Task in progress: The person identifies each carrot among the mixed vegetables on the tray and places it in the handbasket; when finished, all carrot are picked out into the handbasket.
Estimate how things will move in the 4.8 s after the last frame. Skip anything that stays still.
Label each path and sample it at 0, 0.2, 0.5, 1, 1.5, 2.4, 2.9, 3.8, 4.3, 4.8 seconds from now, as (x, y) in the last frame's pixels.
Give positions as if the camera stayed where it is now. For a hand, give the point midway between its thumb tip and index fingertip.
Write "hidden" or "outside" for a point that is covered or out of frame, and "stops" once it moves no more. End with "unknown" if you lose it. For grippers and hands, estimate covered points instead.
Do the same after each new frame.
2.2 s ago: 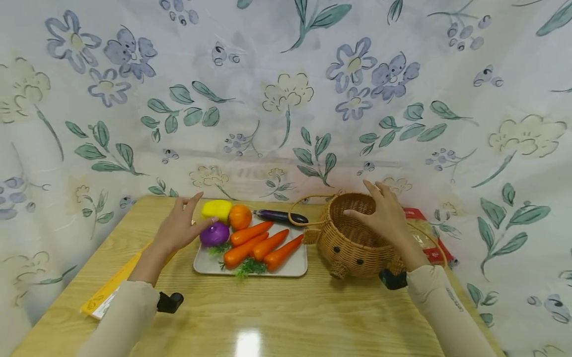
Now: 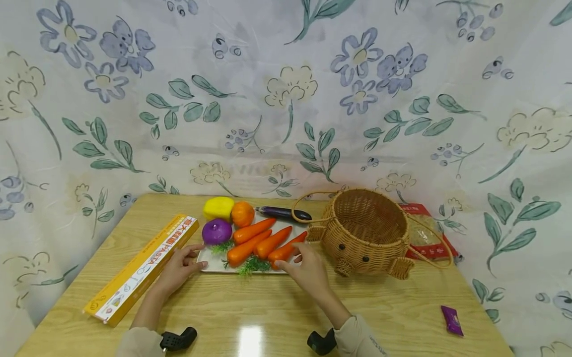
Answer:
orange toy carrot: (286, 250) (286, 250) (288, 248) (289, 246) (290, 243) (289, 236) (283, 229) (278, 208) (300, 199) (325, 196)
right hand: (276, 256) (277, 256) (281, 251) (280, 249) (279, 250) (279, 242) (276, 235) (276, 214) (300, 204) (324, 199)

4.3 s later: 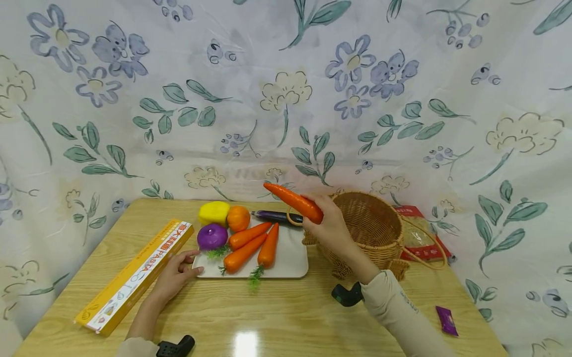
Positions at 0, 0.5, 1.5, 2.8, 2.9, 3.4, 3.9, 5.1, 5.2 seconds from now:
orange toy carrot: (296, 202) (321, 199) (354, 195) (350, 210) (349, 212) (347, 215) (347, 219) (350, 229) (350, 228)
right hand: (297, 208) (320, 202) (356, 198) (351, 211) (350, 212) (347, 216) (350, 220) stops

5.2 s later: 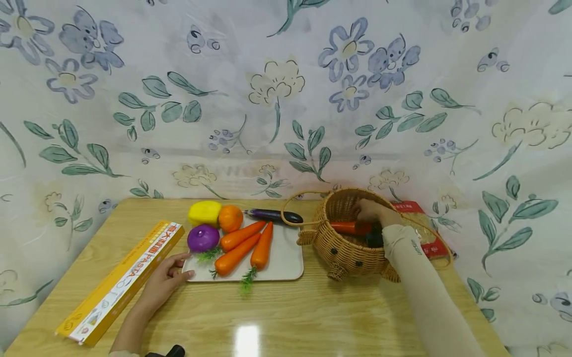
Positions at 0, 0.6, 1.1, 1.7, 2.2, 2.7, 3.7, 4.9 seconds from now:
orange toy carrot: (262, 248) (262, 248) (262, 248) (262, 248) (262, 248) (262, 247) (269, 243) (274, 247)
right hand: (351, 217) (342, 204) (309, 206) (272, 238) (257, 256) (252, 254) (261, 252) (269, 255)

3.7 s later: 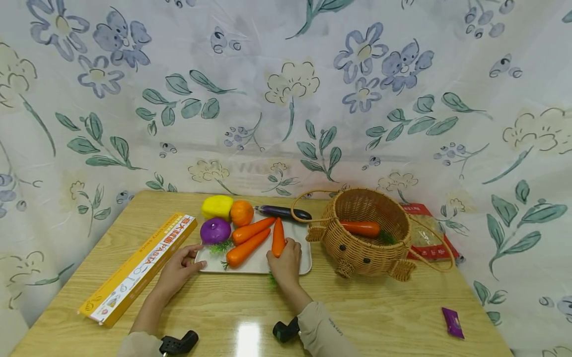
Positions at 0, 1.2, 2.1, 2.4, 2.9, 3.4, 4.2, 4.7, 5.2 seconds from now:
orange toy carrot: (278, 239) (284, 242) (282, 250) (284, 252) (290, 255) (301, 250) (331, 237) (358, 210) (370, 196)
right hand: (271, 246) (280, 250) (279, 255) (283, 257) (290, 259) (302, 254) (334, 239) (360, 213) (372, 197)

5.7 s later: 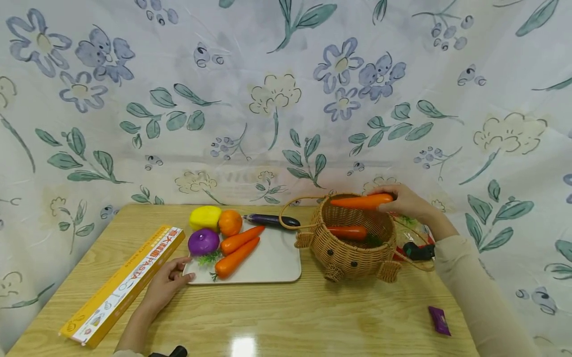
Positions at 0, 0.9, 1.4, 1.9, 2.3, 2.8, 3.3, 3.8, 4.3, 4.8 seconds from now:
orange toy carrot: (364, 202) (346, 210) (343, 213) (343, 216) (344, 221) (343, 220) (344, 224) stops
right hand: (366, 202) (345, 208) (342, 211) (343, 217) (343, 222) (344, 221) (343, 221) (343, 221) (337, 212) (321, 212)

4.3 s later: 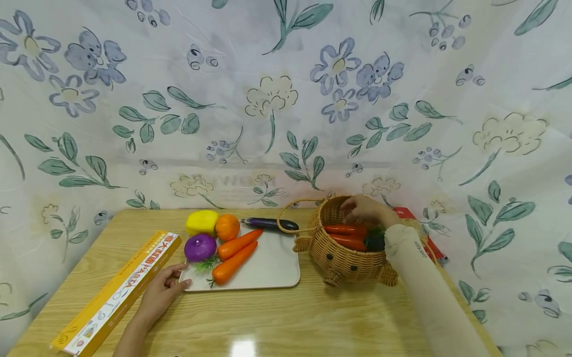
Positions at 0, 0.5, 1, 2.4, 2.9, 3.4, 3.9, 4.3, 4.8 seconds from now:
orange toy carrot: (233, 264) (233, 264) (233, 264) (234, 260) (236, 258) (254, 253) (267, 251) (269, 253) (276, 256)
right hand: (336, 215) (319, 215) (270, 248) (219, 267) (224, 259) (245, 262) (262, 259) (264, 261) (272, 260)

